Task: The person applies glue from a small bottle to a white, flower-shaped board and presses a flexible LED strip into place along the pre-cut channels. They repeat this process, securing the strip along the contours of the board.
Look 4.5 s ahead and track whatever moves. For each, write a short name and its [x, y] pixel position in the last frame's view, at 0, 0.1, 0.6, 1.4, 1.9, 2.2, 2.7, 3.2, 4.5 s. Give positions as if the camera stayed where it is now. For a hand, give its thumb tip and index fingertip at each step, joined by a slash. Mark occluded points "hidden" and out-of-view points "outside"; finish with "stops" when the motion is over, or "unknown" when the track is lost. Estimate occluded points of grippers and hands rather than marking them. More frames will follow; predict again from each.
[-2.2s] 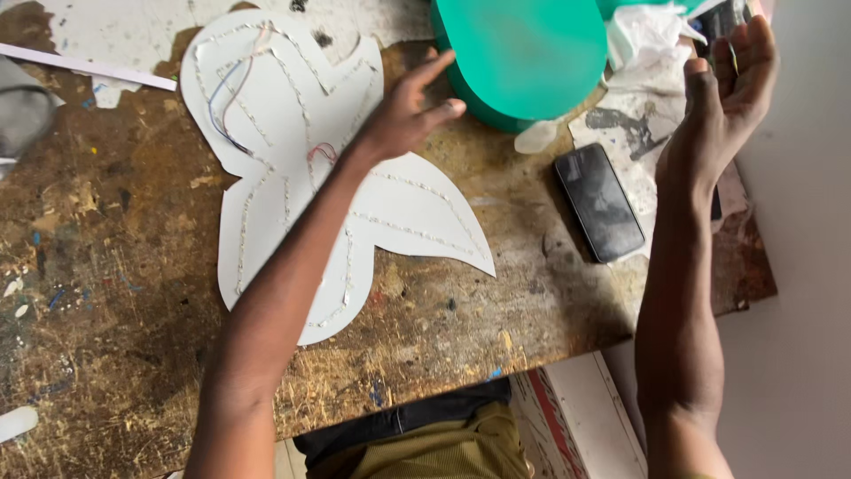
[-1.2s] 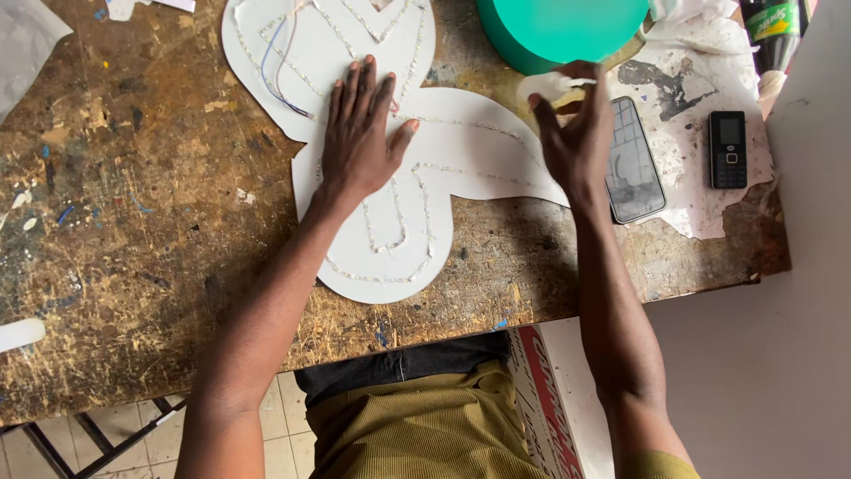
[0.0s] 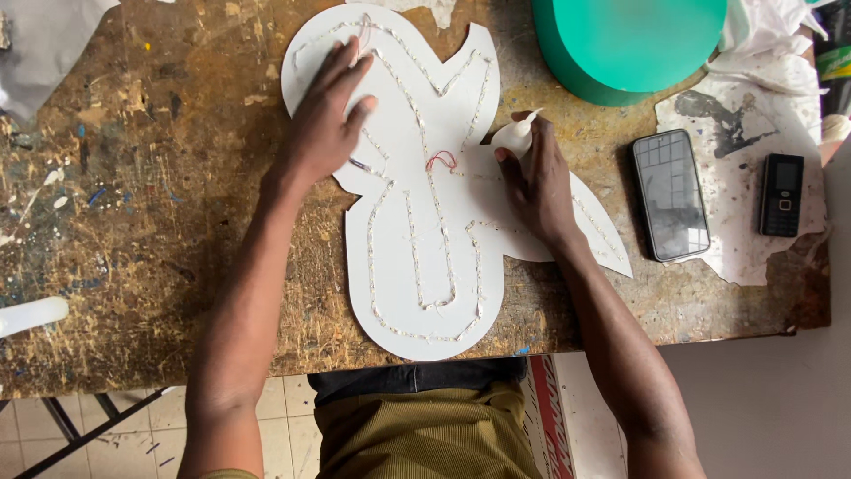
small white glue bottle: [515, 136] [515, 135] [514, 135] [510, 137] [516, 120] [413, 129] [418, 132] [424, 125] [416, 209]
long pale pink flexible strip: outside outside outside outside outside outside outside outside [238, 75]
left hand: [372, 97]/[369, 51] [333, 95]/[356, 71] [360, 156]/[355, 150] [366, 157]/[359, 150] [358, 160]/[356, 148] [358, 144]/[348, 128] [241, 1]/outside [298, 58]/[304, 44] [421, 154]/[433, 155]
right hand: [503, 152]/[518, 124] [502, 151]/[518, 124] [501, 151]/[517, 123] [498, 152]/[511, 127] [501, 134]/[514, 108] [404, 148]/[415, 113] [409, 149]/[416, 124] [410, 144]/[427, 115] [415, 221]/[413, 194]

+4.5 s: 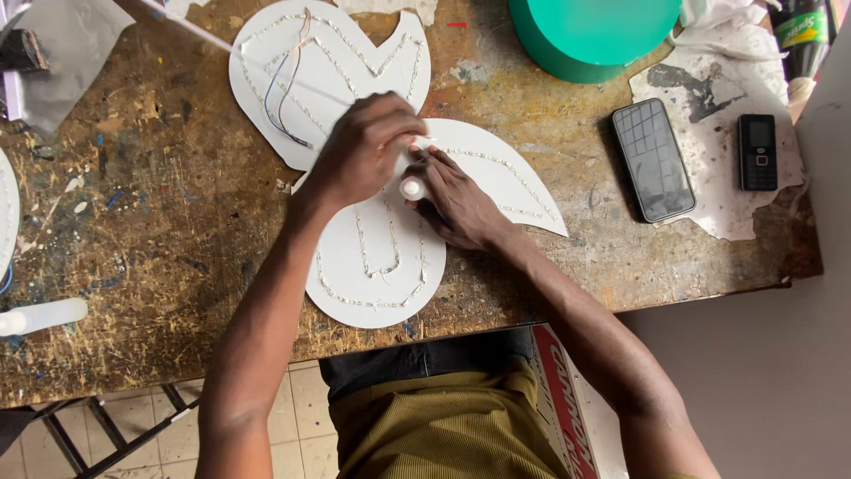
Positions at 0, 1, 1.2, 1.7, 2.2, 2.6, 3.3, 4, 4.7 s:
white flower-shaped board with LEDs: [375, 166] [368, 153] [367, 154] [370, 161] [423, 173] [424, 158] [407, 156] stops
small white glue bottle: [412, 189] [481, 177] [470, 181] [480, 177] [546, 162] [546, 126] [410, 145] [385, 178] [386, 182]
long pale pink flexible strip: [246, 57] [230, 66] [235, 61] [194, 103] [225, 147] [214, 157] [236, 146] [218, 171] [344, 172]
left hand: [413, 133]/[425, 133] [389, 128]/[402, 121] [391, 132]/[399, 130] [317, 162]/[327, 166] [341, 185]/[351, 183] [340, 183]/[356, 177] [358, 176]/[358, 180] [355, 183]/[362, 178] [334, 183]/[350, 181]
right hand: [412, 200]/[409, 175] [468, 183]/[479, 164] [456, 188]/[466, 170] [468, 181]/[480, 161] [531, 169]/[532, 149] [533, 134]/[543, 114] [400, 160]/[397, 125] [377, 180]/[368, 172] [403, 184]/[369, 182]

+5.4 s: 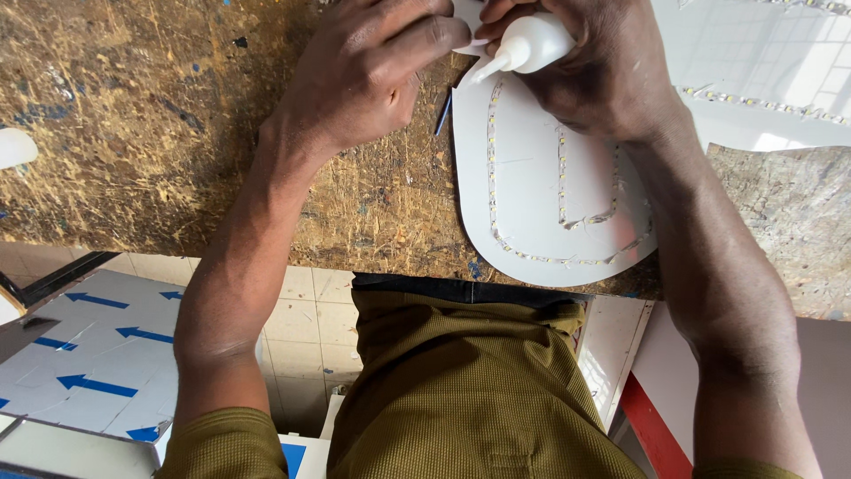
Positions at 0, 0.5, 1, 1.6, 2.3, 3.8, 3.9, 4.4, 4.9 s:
small white glue bottle: [532, 44] [541, 41] [579, 33] [549, 45] [542, 47] outside outside outside outside
long pale pink flexible strip: [476, 44] [476, 45] [482, 45] [475, 48] outside outside outside outside outside
left hand: [407, 47]/[456, 40] [426, 35]/[455, 51] [425, 35]/[456, 50] [436, 36]/[461, 48] [447, 30]/[454, 52] [458, 24]/[454, 47] [459, 23]/[455, 47] [474, 55]/[462, 47] [463, 27]/[462, 37]
right hand: [500, 58]/[488, 31] [502, 49]/[485, 43] [520, 40]/[517, 47] [510, 48]/[511, 42] [509, 53]/[511, 37] outside outside outside outside

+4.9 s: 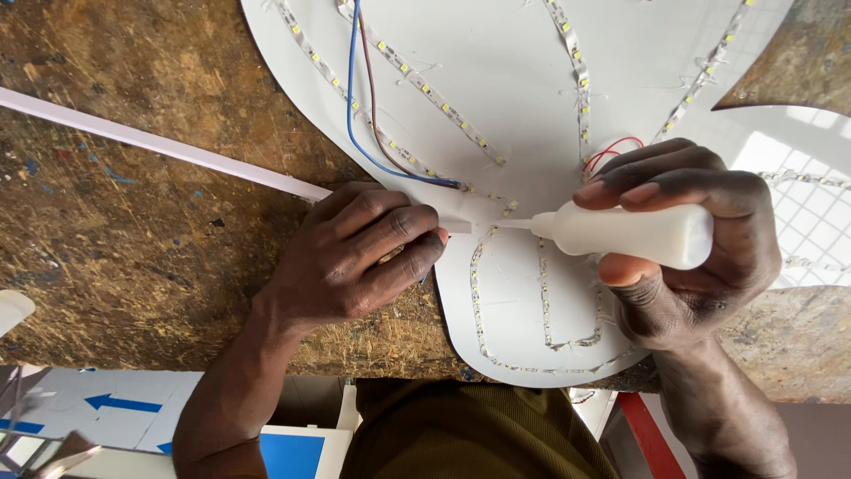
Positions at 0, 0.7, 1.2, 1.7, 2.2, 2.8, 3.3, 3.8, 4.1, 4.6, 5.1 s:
small white glue bottle: [625, 232] [609, 221] [608, 248] [604, 251] [583, 234] [711, 116] [753, 117] [797, 118] [825, 118] [783, 136] [783, 136]
long pale pink flexible strip: [179, 150] [191, 158] [197, 157] [198, 156] [200, 158] [196, 157] [200, 215] [118, 230] [58, 252] [191, 223] [247, 232]
left hand: [437, 233]/[437, 240] [436, 231]/[437, 238] [439, 232]/[437, 239] [439, 230]/[435, 239] [439, 232]/[438, 240] [443, 224]/[441, 233] [454, 242]/[433, 258] [429, 236]/[424, 259] [423, 246]/[420, 273] [425, 236]/[413, 254] [422, 231]/[412, 252]
right hand: [612, 268]/[645, 203] [609, 255]/[642, 186] [586, 285]/[633, 220] [579, 295]/[622, 223] [555, 270]/[598, 208] [682, 174]/[712, 121] unknown

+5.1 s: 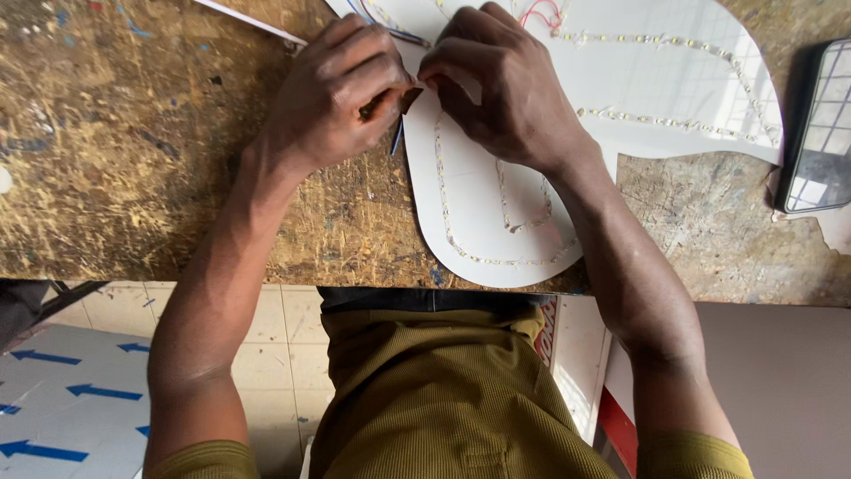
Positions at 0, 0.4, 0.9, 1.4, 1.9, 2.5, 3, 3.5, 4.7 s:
long pale pink flexible strip: [253, 23] [249, 19] [286, 35] [237, 5] outside outside outside outside [403, 79]
left hand: [398, 73]/[389, 87] [384, 71]/[389, 86] [385, 73]/[395, 90] [387, 74]/[397, 86] [390, 71]/[399, 85] [386, 74]/[398, 85] [378, 73]/[397, 64] [368, 60]/[380, 65] [343, 62]/[381, 65]
right hand: [439, 79]/[426, 83] [439, 79]/[427, 83] [441, 81]/[427, 85] [442, 79]/[430, 82] [442, 78]/[428, 80] [440, 77]/[427, 81] [435, 79]/[427, 80] [439, 75]/[411, 74] [439, 75]/[410, 77]

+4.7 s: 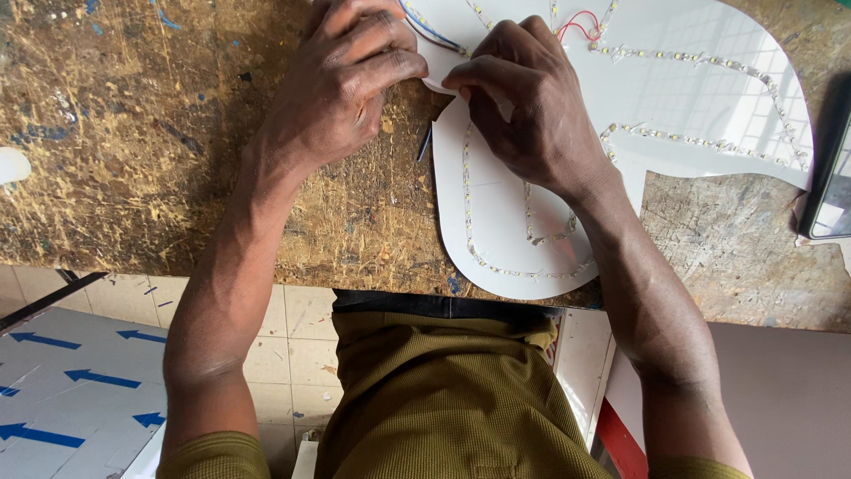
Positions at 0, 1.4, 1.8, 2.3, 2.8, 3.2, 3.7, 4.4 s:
left hand: [375, 66]/[415, 72] [392, 53]/[414, 72] [392, 57]/[423, 70] [385, 64]/[431, 72] [387, 68]/[429, 73] stops

